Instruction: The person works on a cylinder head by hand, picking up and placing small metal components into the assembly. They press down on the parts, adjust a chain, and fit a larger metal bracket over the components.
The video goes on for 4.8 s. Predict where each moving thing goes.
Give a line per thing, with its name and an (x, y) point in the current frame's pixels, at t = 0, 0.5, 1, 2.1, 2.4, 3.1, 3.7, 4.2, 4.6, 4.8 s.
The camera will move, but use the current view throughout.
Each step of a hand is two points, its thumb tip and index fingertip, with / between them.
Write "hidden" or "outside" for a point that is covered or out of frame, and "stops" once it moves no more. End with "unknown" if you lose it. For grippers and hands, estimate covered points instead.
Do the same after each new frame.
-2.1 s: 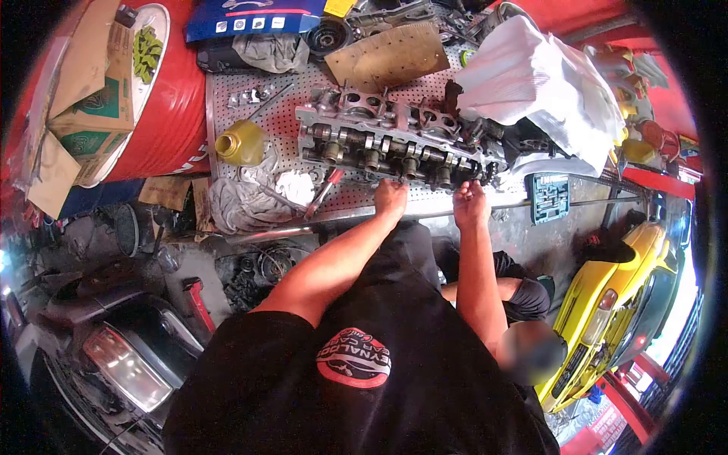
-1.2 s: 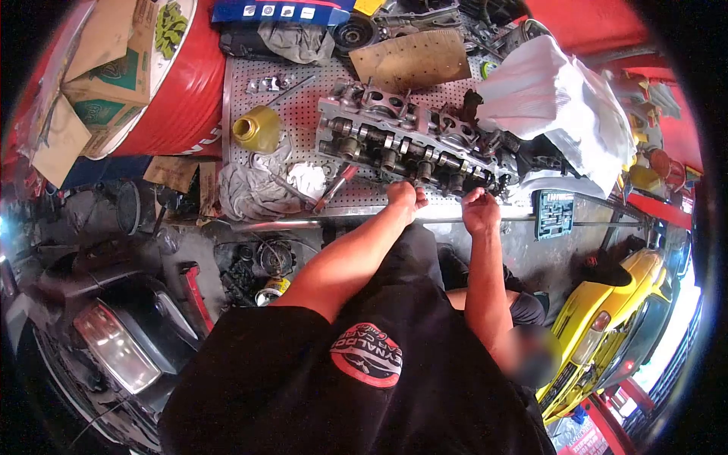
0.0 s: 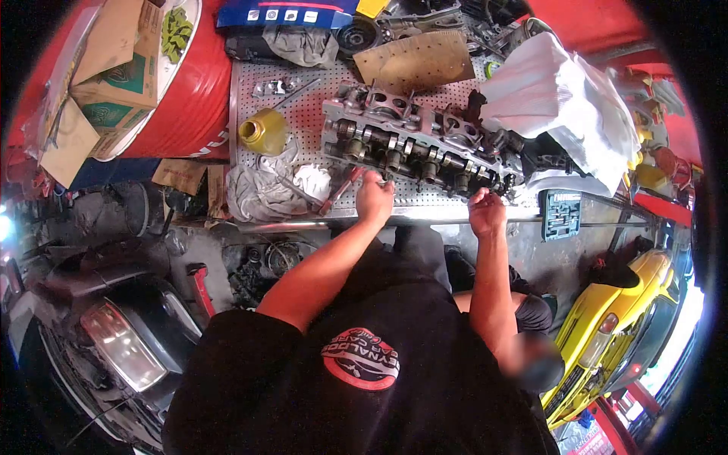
left hand: (390, 183)/(378, 181) (393, 177)/(380, 174) (393, 172)/(380, 168) (393, 174)/(379, 171) (393, 177)/(379, 170) (393, 179)/(379, 171) (393, 171)/(380, 166) (394, 173)/(380, 168) stops

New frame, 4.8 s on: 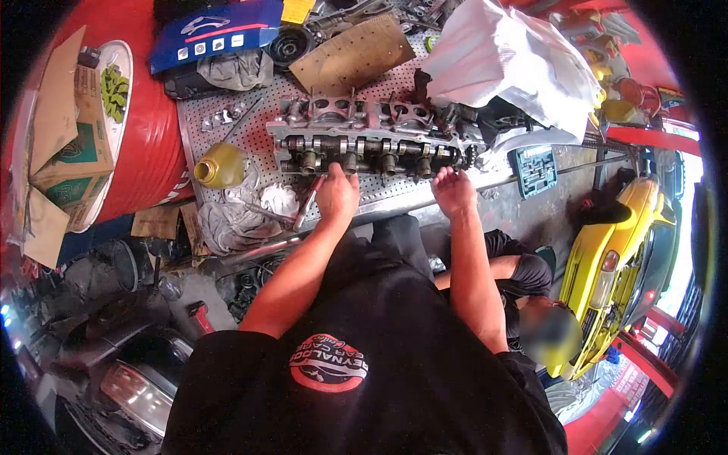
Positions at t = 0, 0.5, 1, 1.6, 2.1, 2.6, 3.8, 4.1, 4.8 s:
left hand: (354, 176)/(338, 177) (354, 176)/(339, 174) (353, 178)/(339, 176) (355, 172)/(340, 174) (353, 177)/(340, 177) (354, 174)/(340, 176) (354, 186)/(340, 185) (312, 187)/(301, 186) (222, 113)/(217, 123)

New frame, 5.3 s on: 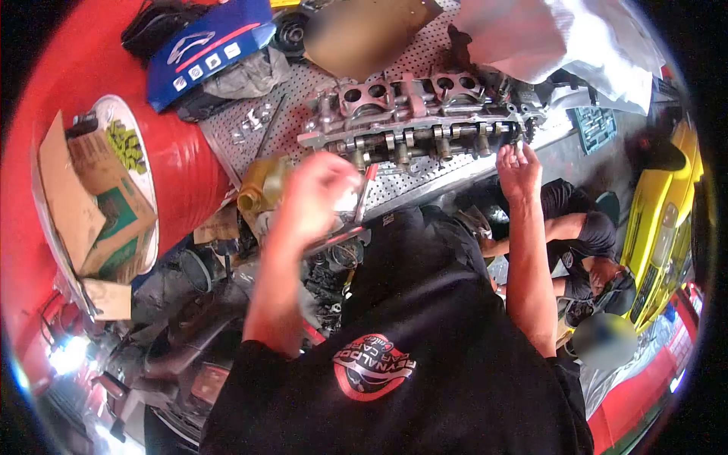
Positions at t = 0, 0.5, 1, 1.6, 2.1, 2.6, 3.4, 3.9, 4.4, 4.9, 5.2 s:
small metal camshaft cap: (345, 179) (414, 178) (428, 169) (439, 167) (437, 165) (443, 162) (443, 159) (441, 159) (439, 159) (440, 161) (445, 164)
left hand: (354, 180)/(350, 172) (424, 177)/(417, 174) (441, 170)/(429, 172) (443, 160)/(443, 163) (446, 163)/(444, 166) (449, 160)/(435, 160) (447, 160)/(431, 161) (447, 159)/(431, 160) (446, 163)/(434, 167) (449, 165)/(445, 162) (453, 169)/(450, 165)
right hand: (520, 145)/(514, 145) (520, 142)/(516, 142) (514, 161)/(507, 167) (482, 176)/(478, 177) (479, 159)/(468, 163) (478, 159)/(469, 163) (477, 159)/(470, 163) (482, 157)/(474, 162) (482, 159)/(475, 159) (480, 159)/(473, 161) (477, 161)/(476, 160)

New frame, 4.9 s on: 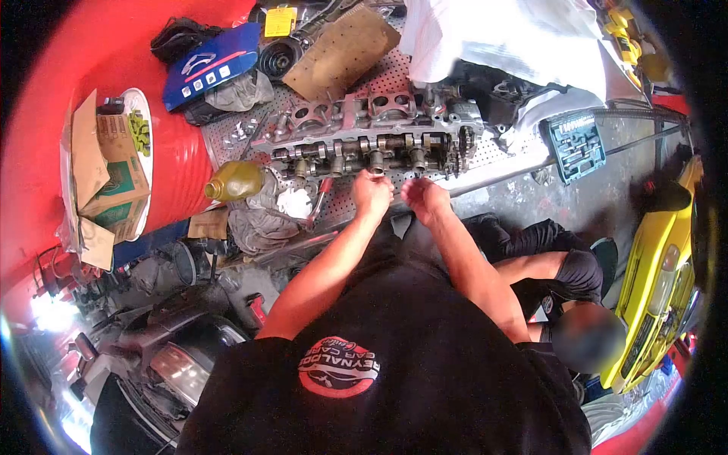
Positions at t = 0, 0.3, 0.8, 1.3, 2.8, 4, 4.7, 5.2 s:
small metal camshaft cap: (378, 175) (378, 177) (380, 177) (393, 177) (453, 159) (456, 159) (449, 160) (392, 151)
left hand: (386, 179)/(384, 176) (386, 181)/(385, 178) (386, 178)/(386, 177) (376, 172)/(386, 171) (461, 166)/(445, 165) (465, 165)/(449, 148) (458, 162)/(448, 164) (401, 164)/(379, 129)
right hand: (424, 177)/(416, 179) (419, 178)/(418, 178) (422, 176)/(414, 178) (421, 174)/(412, 175) (429, 177)/(419, 174) (451, 178)/(441, 170) (456, 179)/(440, 168) (421, 185)/(409, 172)

